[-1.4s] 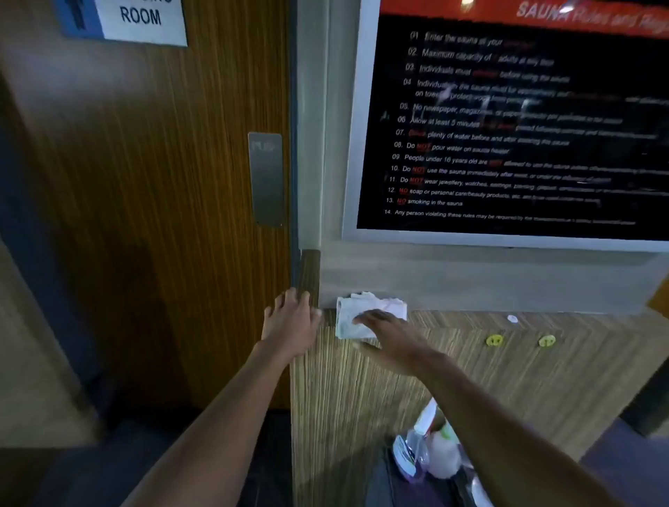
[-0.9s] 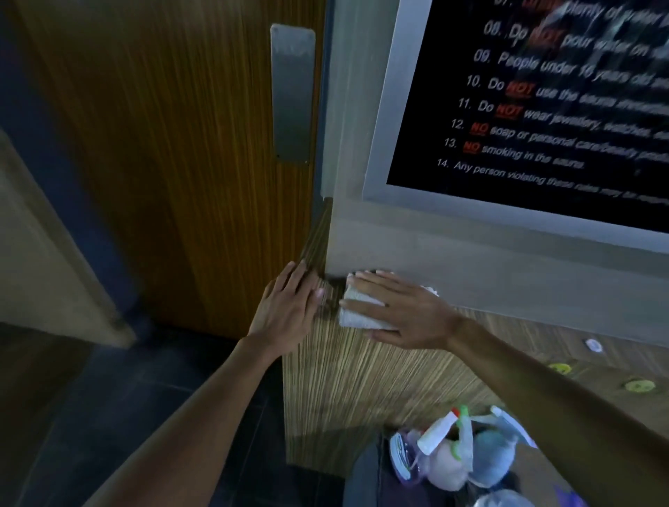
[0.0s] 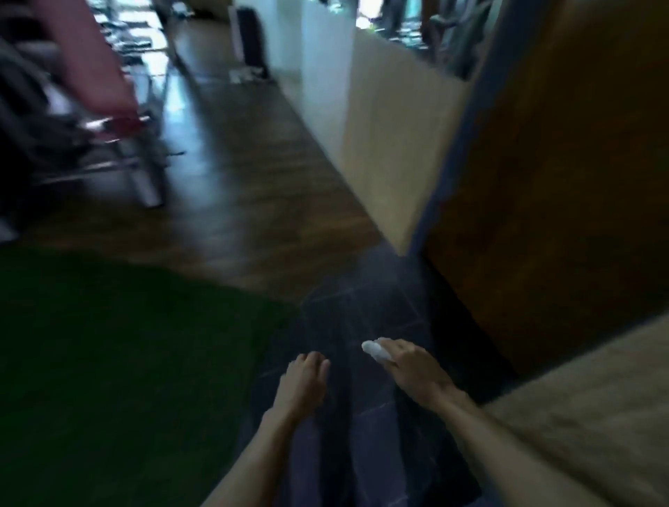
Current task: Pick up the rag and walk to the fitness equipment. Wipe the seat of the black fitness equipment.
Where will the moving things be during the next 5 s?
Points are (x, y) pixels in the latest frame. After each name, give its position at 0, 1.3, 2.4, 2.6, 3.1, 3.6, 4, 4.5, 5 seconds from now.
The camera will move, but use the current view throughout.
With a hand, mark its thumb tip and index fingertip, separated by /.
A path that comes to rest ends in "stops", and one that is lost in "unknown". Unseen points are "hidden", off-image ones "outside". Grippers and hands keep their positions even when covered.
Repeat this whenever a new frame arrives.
white folded rag: (379, 353) outside hidden hidden hidden hidden hidden hidden hidden
left hand: (326, 360)/(323, 363) outside unknown
right hand: (378, 354)/(374, 339) outside unknown

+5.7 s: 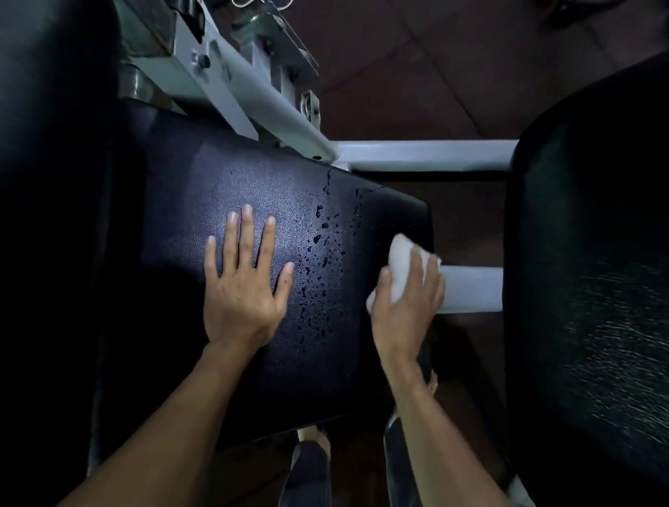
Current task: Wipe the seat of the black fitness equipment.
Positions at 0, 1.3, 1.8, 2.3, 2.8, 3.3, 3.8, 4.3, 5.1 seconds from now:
white folded rag: (402, 274) (399, 342) (339, 304) (370, 203) (385, 321) (345, 309) (352, 237) (368, 310) (327, 295)
left hand: (285, 264)/(262, 219) (285, 263)/(263, 218) (284, 262)/(264, 218) (282, 262)/(262, 219) (282, 262)/(262, 219) (282, 261)/(262, 218) (283, 261)/(264, 218) (283, 262)/(261, 219) (367, 286)/(360, 251)
right hand: (385, 269)/(410, 251) (382, 333)/(400, 305) (322, 307)/(323, 277) (367, 179)/(378, 168) (372, 315)/(379, 287) (326, 309)/(333, 278) (343, 220)/(360, 202) (356, 297)/(367, 267) (380, 294)/(397, 261)

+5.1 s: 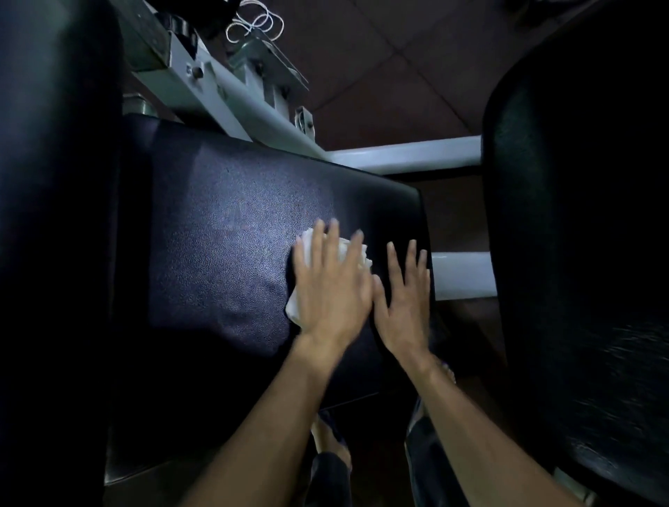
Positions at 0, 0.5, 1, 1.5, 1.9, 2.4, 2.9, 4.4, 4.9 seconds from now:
white folded rag: (326, 279) (264, 305) (313, 297) (274, 202) (318, 319) (268, 203) (325, 320) (414, 274) (344, 272)
left hand: (364, 266)/(354, 234) (284, 290)/(270, 272) (341, 299)/(333, 268) (304, 183)/(286, 162) (344, 318)/(341, 289) (296, 177)/(281, 167) (362, 312)/(348, 292) (268, 261)/(254, 225) (267, 260)/(253, 225)
right hand: (378, 276)/(393, 245) (376, 276)/(393, 245) (378, 276)/(393, 244) (377, 278)/(393, 245) (379, 278)/(395, 245) (378, 278)/(394, 246) (385, 275)/(394, 247) (399, 257)/(431, 247) (317, 284)/(330, 246)

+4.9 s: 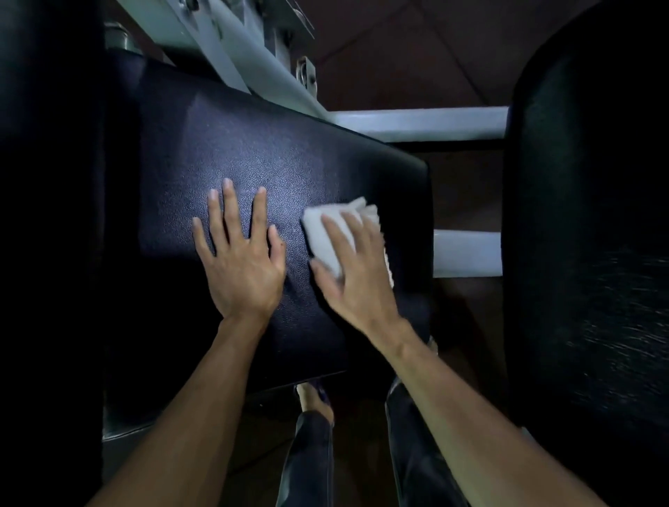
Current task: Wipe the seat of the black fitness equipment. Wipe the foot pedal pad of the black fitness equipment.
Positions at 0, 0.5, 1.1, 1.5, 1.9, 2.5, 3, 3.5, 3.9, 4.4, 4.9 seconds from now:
white folded rag: (346, 246) (353, 282) (389, 366) outside outside outside outside outside outside outside outside
left hand: (266, 228)/(252, 190) (267, 230)/(254, 192) (344, 354)/(334, 326) outside outside outside outside outside outside outside outside
right hand: (318, 257)/(333, 218) (316, 295)/(329, 250) (383, 352)/(380, 311) outside outside outside outside outside outside outside outside

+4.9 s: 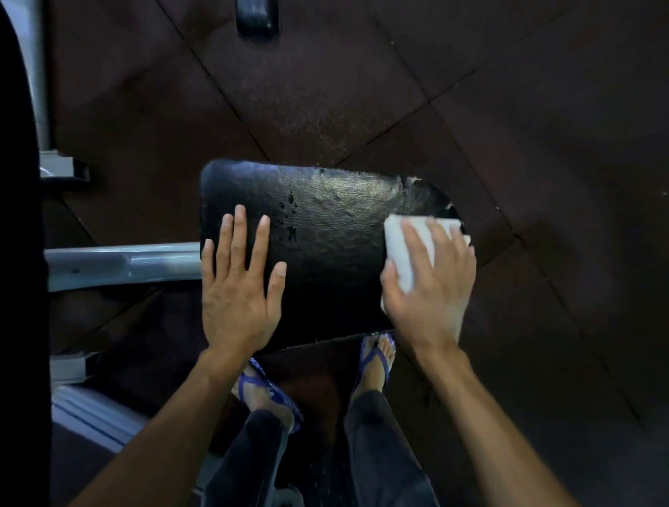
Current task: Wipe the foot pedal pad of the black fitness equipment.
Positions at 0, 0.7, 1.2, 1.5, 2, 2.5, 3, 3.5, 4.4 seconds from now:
white folded rag: (422, 261) (389, 226) (340, 254) (317, 293) (311, 247) (280, 208) (255, 263) (303, 288) (348, 263)
left hand: (277, 264)/(258, 219) (277, 264)/(258, 220) (338, 247)/(318, 200) (345, 305)/(333, 266) (353, 261)/(329, 215) (327, 204)/(298, 170) (295, 264)/(272, 228) (329, 300)/(323, 261) (296, 249)/(276, 209)
right hand: (396, 260)/(411, 226) (350, 206)/(368, 177) (399, 223)/(413, 188) (402, 225)/(415, 189) (401, 227)/(416, 190) (402, 228)/(416, 190) (403, 229)/(416, 191) (403, 230)/(416, 193) (331, 257)/(340, 220)

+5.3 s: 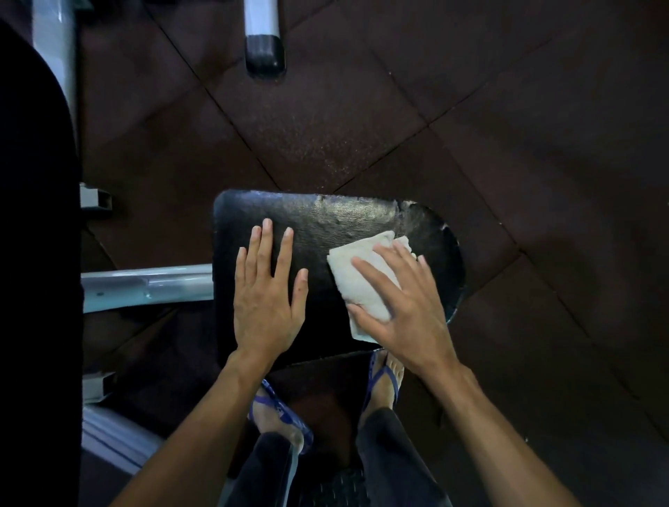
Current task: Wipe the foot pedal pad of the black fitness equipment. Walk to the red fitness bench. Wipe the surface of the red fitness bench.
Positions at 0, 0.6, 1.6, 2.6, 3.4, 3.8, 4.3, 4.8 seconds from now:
white folded rag: (373, 284) (381, 279) outside outside outside outside outside outside
left hand: (298, 269)/(282, 231) (296, 269)/(283, 232) outside outside outside outside outside outside
right hand: (353, 300)/(359, 257) (338, 283)/(351, 240) outside outside outside outside outside outside

